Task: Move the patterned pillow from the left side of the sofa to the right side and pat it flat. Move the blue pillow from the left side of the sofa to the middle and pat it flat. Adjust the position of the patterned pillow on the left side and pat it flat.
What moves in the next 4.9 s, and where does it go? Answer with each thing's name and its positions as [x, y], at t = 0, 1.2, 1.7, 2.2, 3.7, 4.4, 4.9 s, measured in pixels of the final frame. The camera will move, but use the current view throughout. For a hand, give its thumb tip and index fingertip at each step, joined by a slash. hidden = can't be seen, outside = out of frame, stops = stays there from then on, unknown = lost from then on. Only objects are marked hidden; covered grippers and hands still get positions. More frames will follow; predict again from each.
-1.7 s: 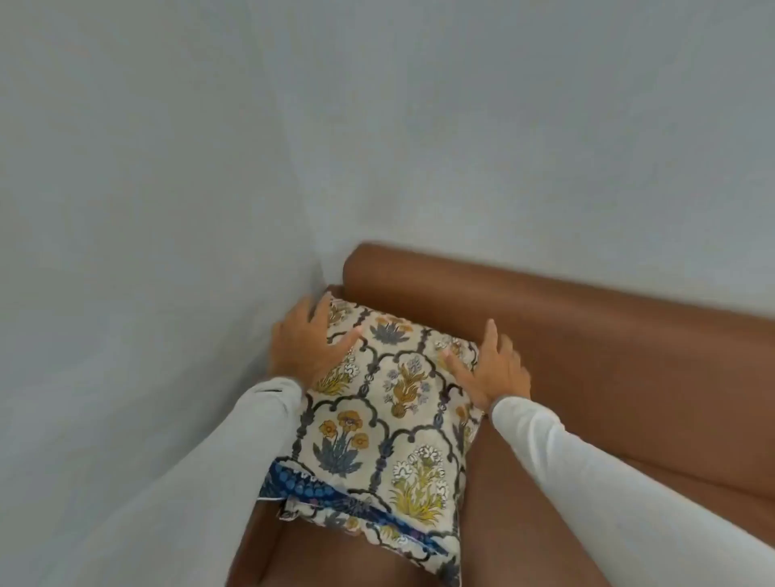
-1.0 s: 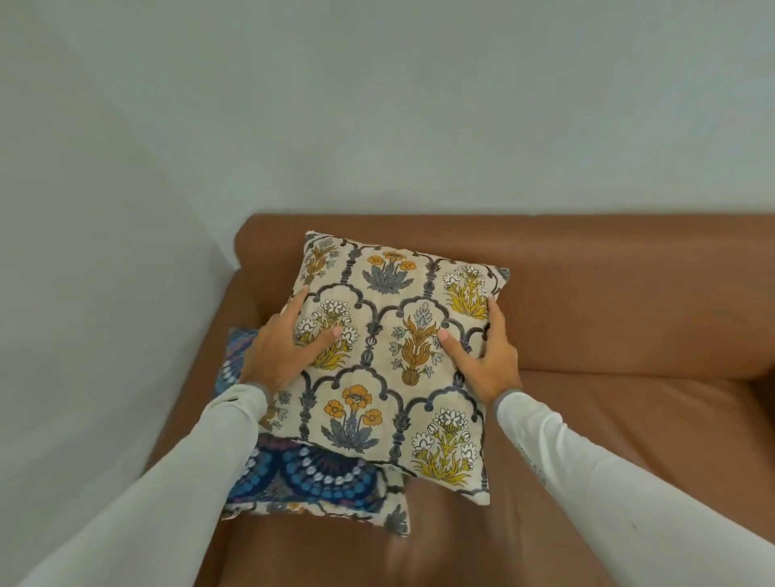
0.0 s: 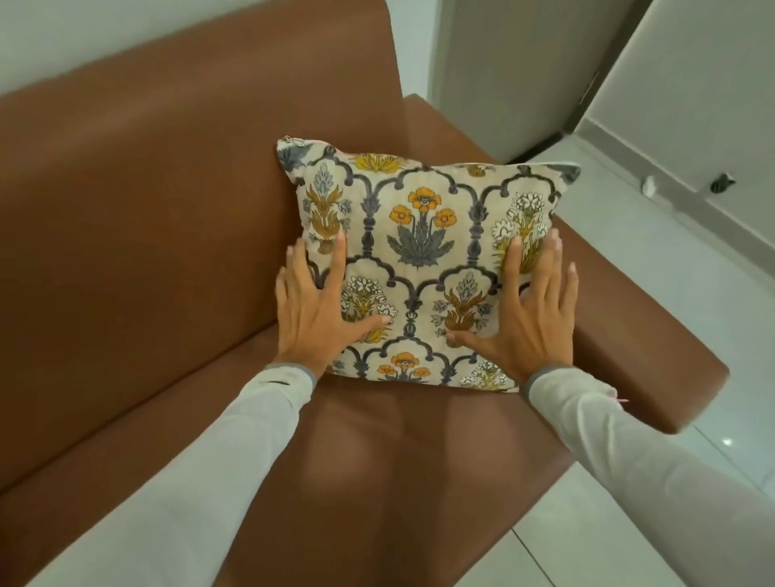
cream floral patterned pillow: [418, 271] [386, 293] stops
blue fan-patterned pillow: outside outside outside outside [64, 444] [12, 481] [12, 481]
left hand: [390, 316]/[338, 230] outside outside outside outside outside outside
right hand: [444, 334]/[518, 239] [17, 464]/[5, 324] outside outside outside outside outside

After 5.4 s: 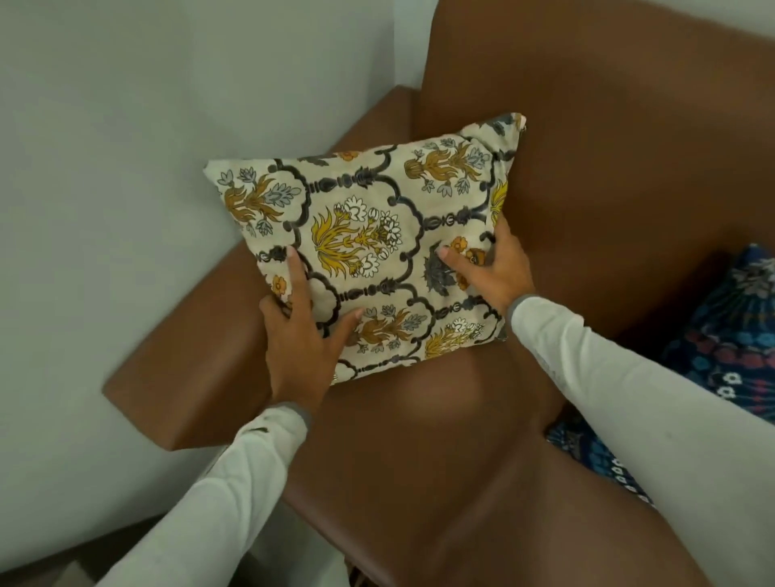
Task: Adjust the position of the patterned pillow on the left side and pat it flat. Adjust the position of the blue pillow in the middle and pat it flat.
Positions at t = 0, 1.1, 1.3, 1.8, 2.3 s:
blue fan-patterned pillow: [714, 369] [714, 369] [714, 369] outside outside
cream floral patterned pillow: [381, 254] [332, 254] stops
left hand: [363, 310]/[291, 253] [542, 299]/[528, 207] [703, 358]/[654, 255] outside/[746, 343] outside/[712, 301]
right hand: [436, 251]/[481, 208] [605, 300]/[703, 211] outside outside outside

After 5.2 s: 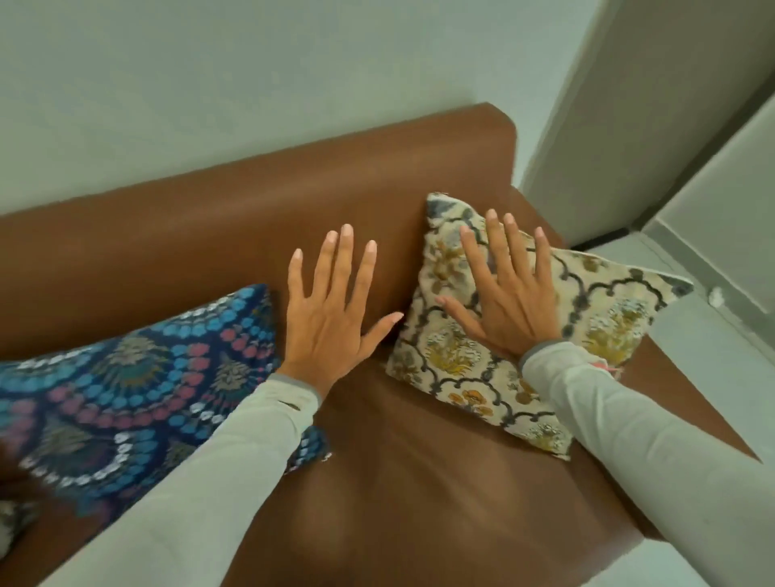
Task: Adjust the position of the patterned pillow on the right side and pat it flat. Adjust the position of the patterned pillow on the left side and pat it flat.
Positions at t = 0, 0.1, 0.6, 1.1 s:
cream floral patterned pillow: [12, 523] [12, 523] [12, 523] outside
left hand: [395, 306]/[363, 241] [321, 309]/[280, 240] outside outside
right hand: [441, 287]/[470, 224] [368, 287]/[393, 219] outside outside

